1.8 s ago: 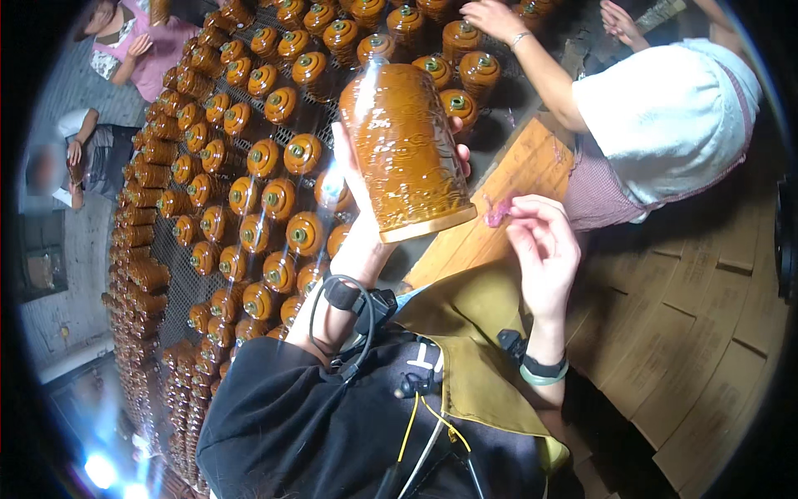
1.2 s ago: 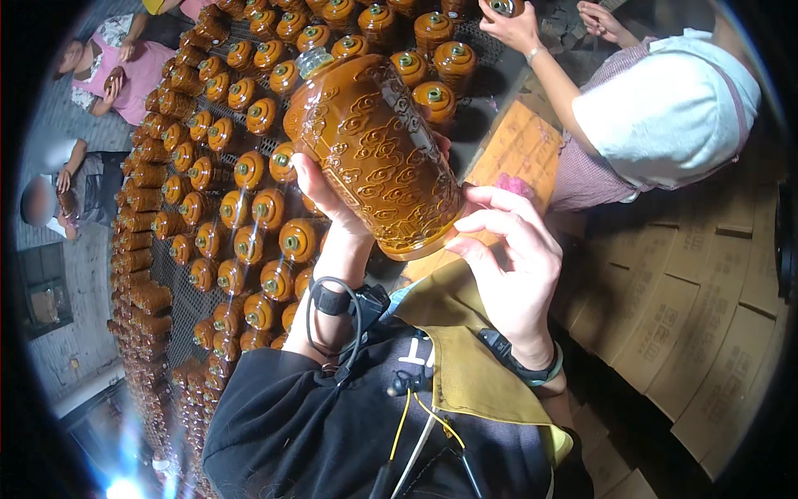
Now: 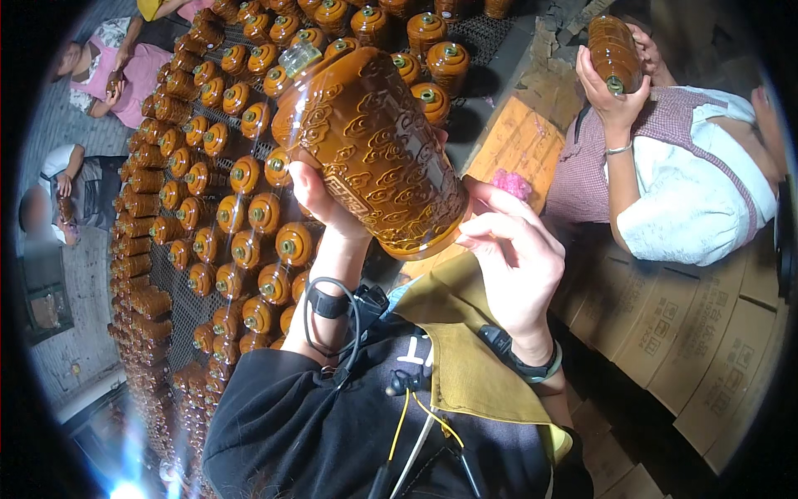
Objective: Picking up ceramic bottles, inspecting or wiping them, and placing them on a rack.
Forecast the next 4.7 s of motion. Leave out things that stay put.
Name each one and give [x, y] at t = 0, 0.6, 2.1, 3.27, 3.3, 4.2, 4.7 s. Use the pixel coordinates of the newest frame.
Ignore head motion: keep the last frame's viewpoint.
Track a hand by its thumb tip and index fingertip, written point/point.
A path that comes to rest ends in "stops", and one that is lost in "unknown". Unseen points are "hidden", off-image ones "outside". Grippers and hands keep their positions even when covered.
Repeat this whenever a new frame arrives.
amber embossed ceramic bottle: [373, 152] [377, 146] [378, 138] [354, 111] [336, 112] [318, 129] [323, 135]
left hand: [258, 170]/[361, 87] [279, 155]/[378, 86] [291, 146]/[359, 91] [323, 112]/[320, 96] [314, 112]/[306, 97] [336, 136]/[298, 115] [317, 74]/[282, 66]
right hand: [464, 235]/[470, 224] [478, 218]/[469, 207] [479, 205]/[487, 193] [668, 154]/[663, 128] [690, 176]/[686, 148] [526, 192]/[517, 192] [539, 187]/[523, 196]

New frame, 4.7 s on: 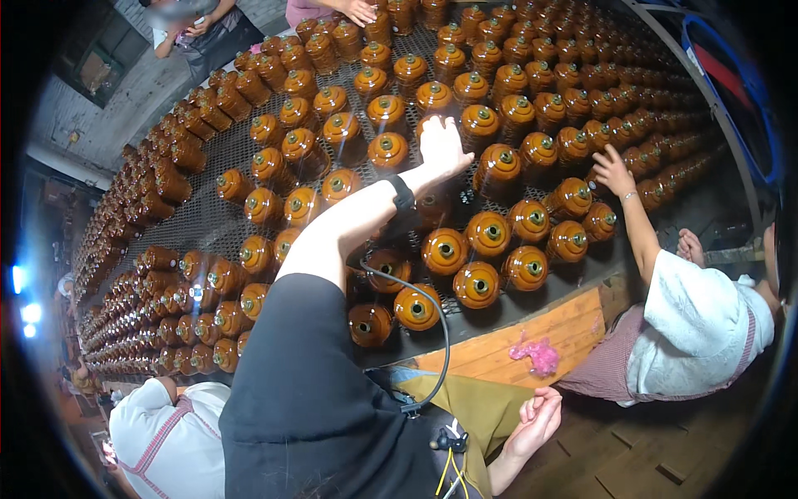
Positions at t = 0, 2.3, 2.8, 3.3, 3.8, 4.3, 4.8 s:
amber embossed ceramic bottle: [435, 133] [560, 329] [560, 320] [560, 296] [549, 290] [476, 142] [453, 184]
small wad of pink tape: hidden [571, 423] [562, 418] [552, 413] [628, 426] hidden hidden
left hand: [468, 152]/[447, 118] [543, 294]/[567, 265] [553, 281]/[570, 268] [562, 277]/[559, 249] [541, 246]/[553, 229] [496, 150]/[462, 103] [459, 203]/[450, 161]
right hand: [558, 396]/[542, 393] [553, 403]/[571, 403] [560, 398]/[571, 393] [541, 404]/[551, 408] [659, 425]/[659, 416] [579, 403]/[579, 397] [544, 389]/[541, 378]

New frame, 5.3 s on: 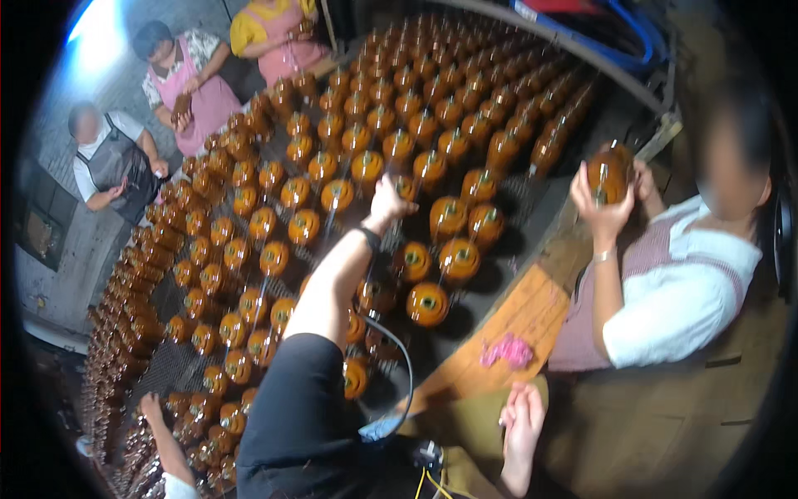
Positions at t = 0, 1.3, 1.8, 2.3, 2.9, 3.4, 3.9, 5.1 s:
amber embossed ceramic bottle: [399, 192] [445, 305] [448, 310] [450, 305] [437, 299] [354, 189] [379, 233] hidden
amber embossed ceramic bottle: hidden hidden hidden hidden hidden hidden [340, 203] [443, 285]
small wad of pink tape: hidden [509, 370] [508, 375] [508, 380] [587, 371] [563, 401] hidden [522, 374]
left hand: [416, 208]/[387, 174] [413, 297]/[439, 275] [421, 302]/[444, 280] [428, 297]/[440, 273] [401, 283]/[419, 264] [369, 196]/[335, 163] [391, 250]/[368, 216] [381, 253]/[437, 233]
right hand: [522, 394]/[514, 389] [496, 373]/[509, 367] [504, 376]/[507, 373] [515, 386]/[514, 384] [618, 364]/[614, 349] [580, 386]/[577, 380] [539, 386]/[537, 386] [496, 366]/[503, 348]

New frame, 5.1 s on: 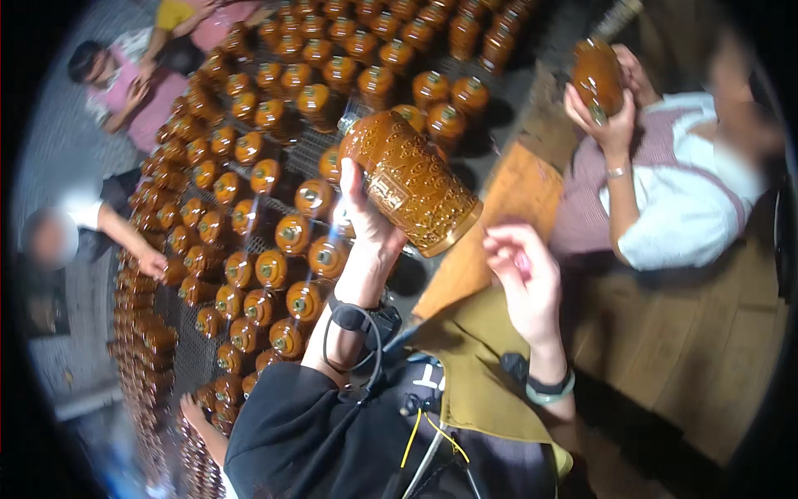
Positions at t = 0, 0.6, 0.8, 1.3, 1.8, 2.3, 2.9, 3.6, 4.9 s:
amber embossed ceramic bottle: [410, 181] [466, 195] [463, 191] [460, 191] [459, 198] [459, 203] [453, 187] [324, 110] [359, 143]
small wad of pink tape: [521, 262] [554, 270] [555, 271] [557, 270] hidden hidden hidden hidden hidden
left hand: [332, 162]/[390, 129] [415, 164]/[447, 143] [404, 164]/[438, 142] [402, 161]/[437, 140] [423, 172]/[449, 150] [426, 174]/[446, 156] [383, 156]/[420, 135] [326, 107]/[287, 99] [375, 155]/[351, 124]
right hand: [490, 259]/[493, 236] [520, 261]/[537, 250] [523, 262]/[538, 249] [525, 260]/[537, 250] [534, 262]/[527, 252] [528, 267]/[528, 260] [477, 275]/[468, 263] [590, 254]/[587, 253] [483, 212]/[479, 204]

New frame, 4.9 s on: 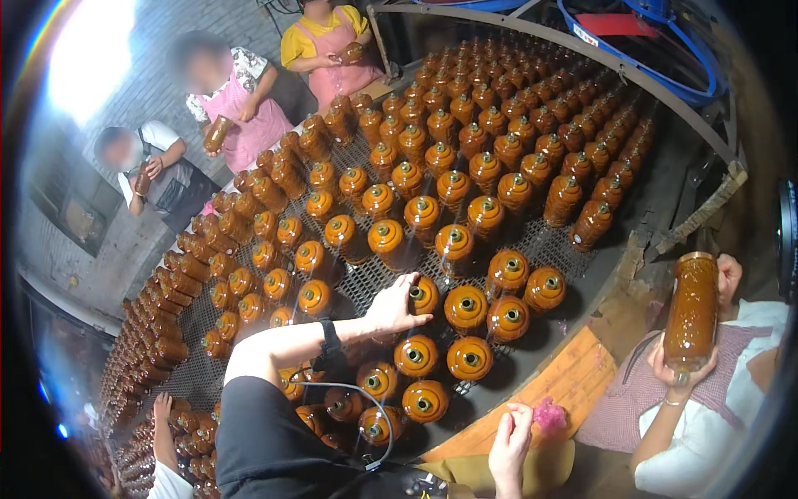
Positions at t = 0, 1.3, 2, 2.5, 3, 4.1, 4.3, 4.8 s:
left hand: [429, 317]/[417, 275] [430, 321]/[416, 279] [430, 319]/[416, 277] [431, 320]/[417, 277] [432, 319]/[417, 278] [432, 317]/[417, 275] [430, 315]/[416, 273] [421, 275]/[407, 263]
right hand: [509, 418]/[509, 409] [527, 418]/[528, 414] [555, 423]/[558, 418] [632, 303]/[607, 299] [594, 394]/[601, 383] [574, 433]/[583, 423] [577, 420]/[582, 413] [568, 408]/[571, 408]

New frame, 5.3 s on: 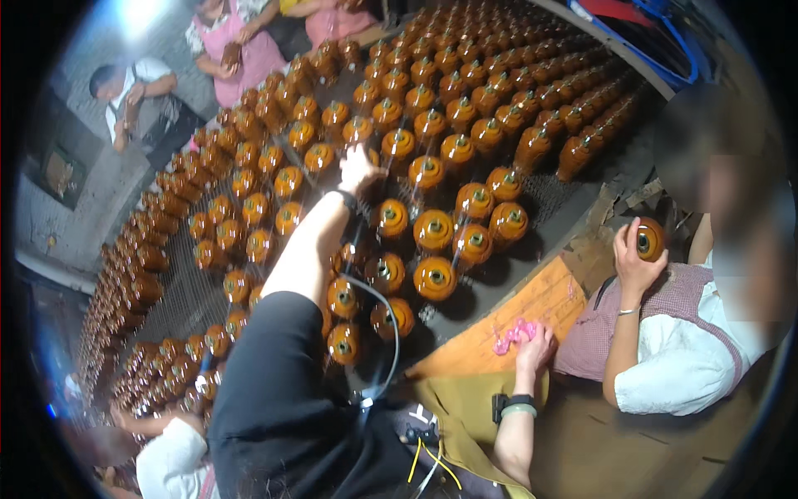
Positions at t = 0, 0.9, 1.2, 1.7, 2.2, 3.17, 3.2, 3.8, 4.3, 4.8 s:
amber embossed ceramic bottle: [363, 163] [440, 236] [492, 272] [464, 264] [477, 267] [486, 259] [487, 258] [474, 253] [418, 197] [343, 181]
small wad of pink tape: hidden hidden hidden [524, 358] [535, 350] [532, 344] [531, 344] [512, 339] hidden hidden
left hand: [385, 174]/[360, 144] [387, 198]/[418, 174] [481, 266]/[495, 248] [455, 275]/[472, 251] [457, 271]/[478, 255] [478, 269]/[489, 234] [478, 266]/[486, 233] [430, 224]/[456, 217] [415, 199]/[401, 175] [358, 191]/[331, 167]
right hand: [523, 333]/[535, 324] [466, 333]/[520, 264] [494, 351]/[540, 295] [502, 346]/[522, 329] [509, 342]/[527, 332] [529, 336]/[533, 326] [532, 333]/[534, 324] [523, 326]/[517, 320] [637, 350]/[630, 347] [528, 354]/[532, 352]

